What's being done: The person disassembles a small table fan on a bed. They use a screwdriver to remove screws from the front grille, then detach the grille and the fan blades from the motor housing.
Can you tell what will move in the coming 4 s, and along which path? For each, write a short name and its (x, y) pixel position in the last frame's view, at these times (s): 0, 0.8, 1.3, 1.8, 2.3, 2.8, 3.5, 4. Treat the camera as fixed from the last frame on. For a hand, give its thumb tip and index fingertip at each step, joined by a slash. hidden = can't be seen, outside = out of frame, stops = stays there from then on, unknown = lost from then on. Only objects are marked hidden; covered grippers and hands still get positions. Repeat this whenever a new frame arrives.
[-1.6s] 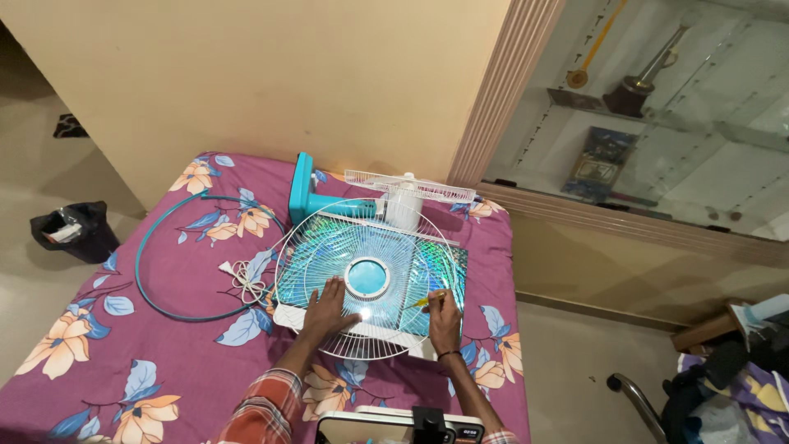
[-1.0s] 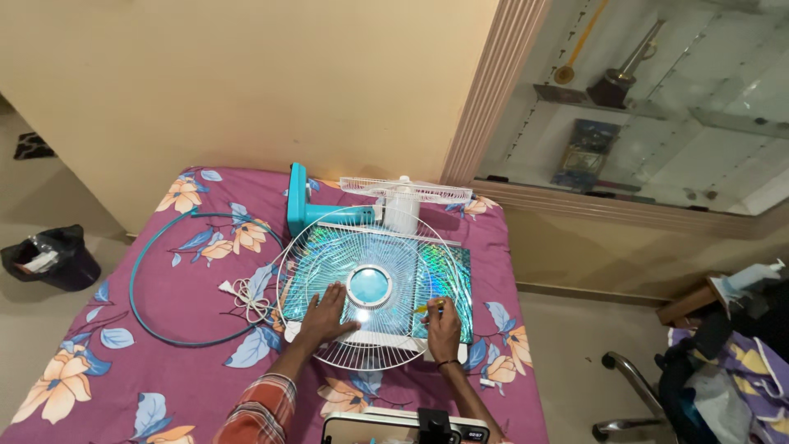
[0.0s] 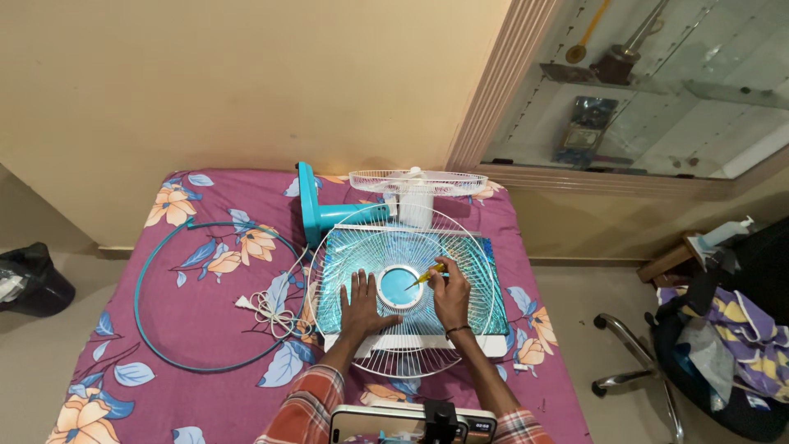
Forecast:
yellow-handled screwdriver: (428, 275) (411, 286) (410, 289) (410, 290) (410, 289) (409, 289) (400, 297) hidden
right hand: (433, 272)/(435, 261) (418, 279)/(418, 274) (412, 282)/(413, 277) (413, 282)/(413, 276) (413, 283)/(412, 275) (410, 283)/(411, 276) (393, 292)/(402, 286) (390, 289)/(399, 287)

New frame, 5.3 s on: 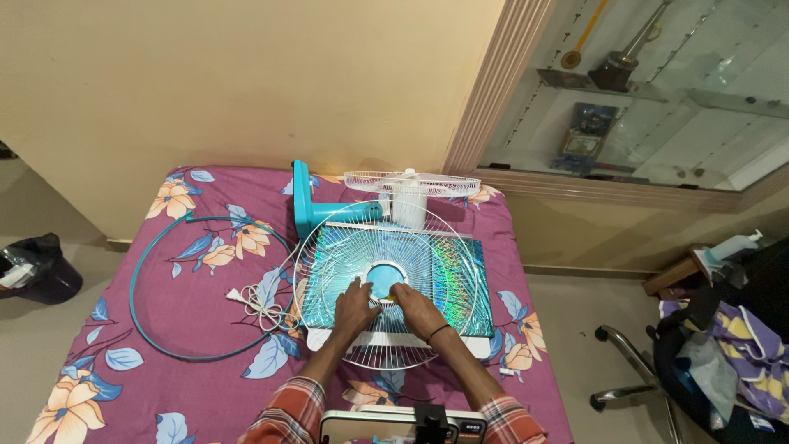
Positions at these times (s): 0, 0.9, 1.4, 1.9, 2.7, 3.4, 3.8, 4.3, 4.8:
yellow-handled screwdriver: (387, 301) (397, 280) (393, 285) (391, 288) (390, 289) hidden hidden (400, 279) (397, 291)
left hand: (381, 312)/(369, 285) (378, 313)/(365, 284) (379, 312)/(365, 285) (379, 313)/(364, 286) (379, 312)/(365, 284) (376, 313)/(364, 283) (375, 312)/(366, 283) (374, 302)/(356, 272) (381, 318)/(359, 277)
right hand: (403, 301)/(395, 293) (400, 275)/(408, 270) (398, 283)/(400, 277) (398, 285)/(400, 279) (402, 285)/(398, 280) (384, 292)/(375, 285) (400, 296)/(386, 292) (410, 276)/(410, 281) (403, 280)/(410, 296)

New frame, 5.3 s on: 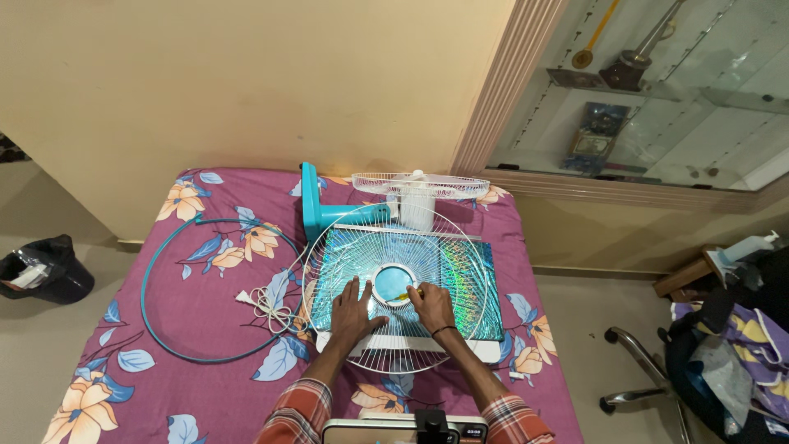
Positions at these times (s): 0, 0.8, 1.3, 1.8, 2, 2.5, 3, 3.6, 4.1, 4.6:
right hand: (409, 287)/(417, 300) (401, 298)/(395, 293) (410, 287)/(411, 283) (410, 288)/(413, 296) (410, 290)/(414, 295) (404, 296)/(398, 293) (413, 291)/(405, 284) (413, 295)/(416, 299) (411, 299)/(413, 300) (406, 302)/(398, 298)

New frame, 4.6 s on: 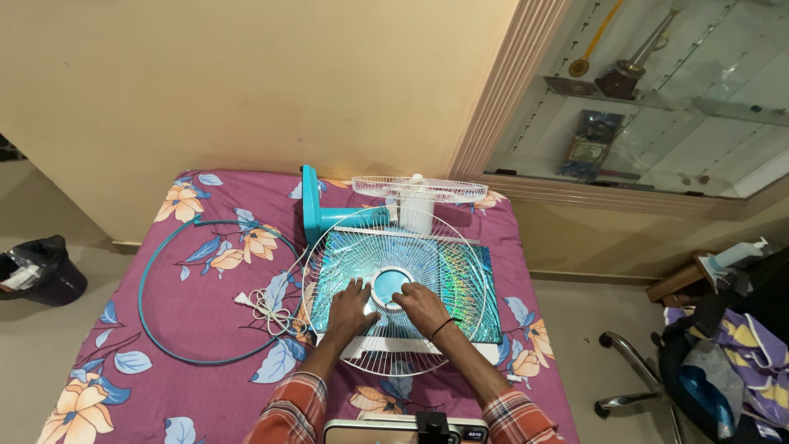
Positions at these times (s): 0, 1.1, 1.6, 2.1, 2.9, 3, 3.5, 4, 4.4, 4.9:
right hand: (405, 303)/(396, 299) (410, 291)/(414, 296) (408, 291)/(414, 298) (406, 293)/(413, 299) (402, 303)/(395, 300) (407, 297)/(399, 292) (415, 292)/(418, 297) (413, 292)/(417, 296) (414, 292)/(417, 298) (406, 295)/(411, 296)

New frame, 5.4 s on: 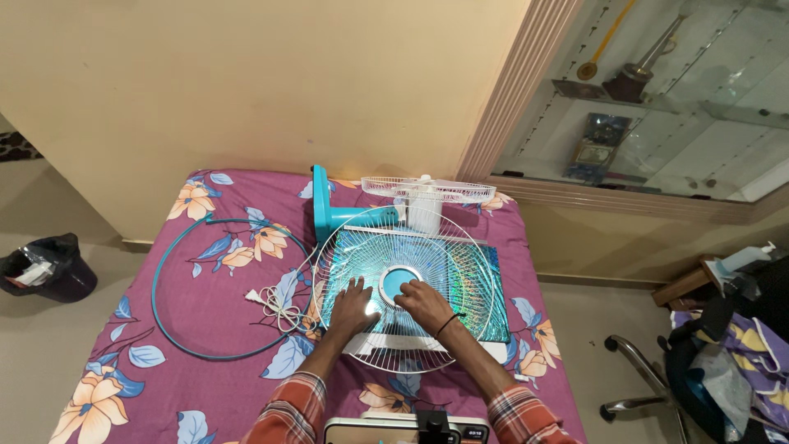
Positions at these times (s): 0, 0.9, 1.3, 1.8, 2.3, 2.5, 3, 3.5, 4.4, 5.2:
right hand: (407, 304)/(400, 302) (423, 290)/(424, 298) (417, 294)/(421, 298) (414, 296)/(418, 295) (405, 305)/(401, 305) (416, 296)/(408, 291) (427, 291)/(425, 299) (419, 296)/(420, 302) (406, 303)/(399, 302) (422, 295)/(422, 302)

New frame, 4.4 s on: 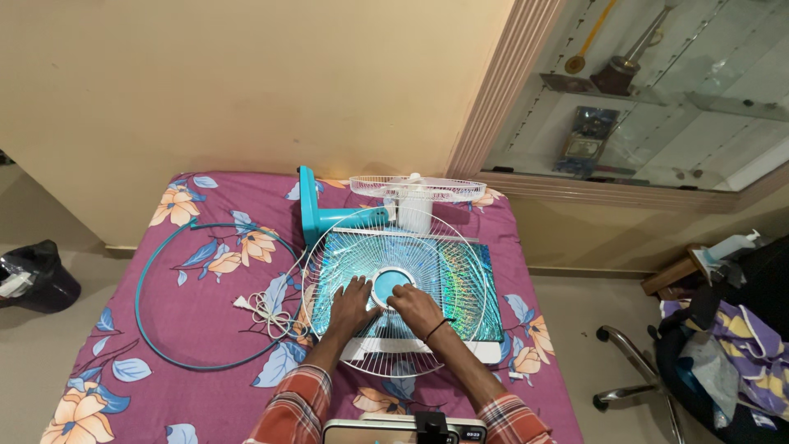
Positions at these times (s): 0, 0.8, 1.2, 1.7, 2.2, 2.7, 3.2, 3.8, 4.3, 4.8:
yellow-handled screwdriver: hidden (410, 301) (411, 302) (404, 300) (419, 296) (432, 293) (413, 306) (408, 311) (423, 320) (424, 318)
left hand: (381, 311)/(368, 281) (385, 313)/(368, 284) (385, 313)/(369, 284) (385, 314)/(368, 284) (385, 316)/(370, 285) (382, 317)/(368, 284) (382, 319)/(373, 291) (388, 337)/(379, 301) (388, 401)/(395, 338) (388, 368)/(399, 347)
right hand: (399, 305)/(393, 303) (415, 296)/(416, 302) (416, 295)/(417, 301) (407, 302)/(407, 298) (411, 303)/(402, 297) (438, 295)/(440, 290) (420, 314)/(420, 303) (406, 324)/(406, 316) (430, 327)/(431, 323) (457, 352)/(460, 346)

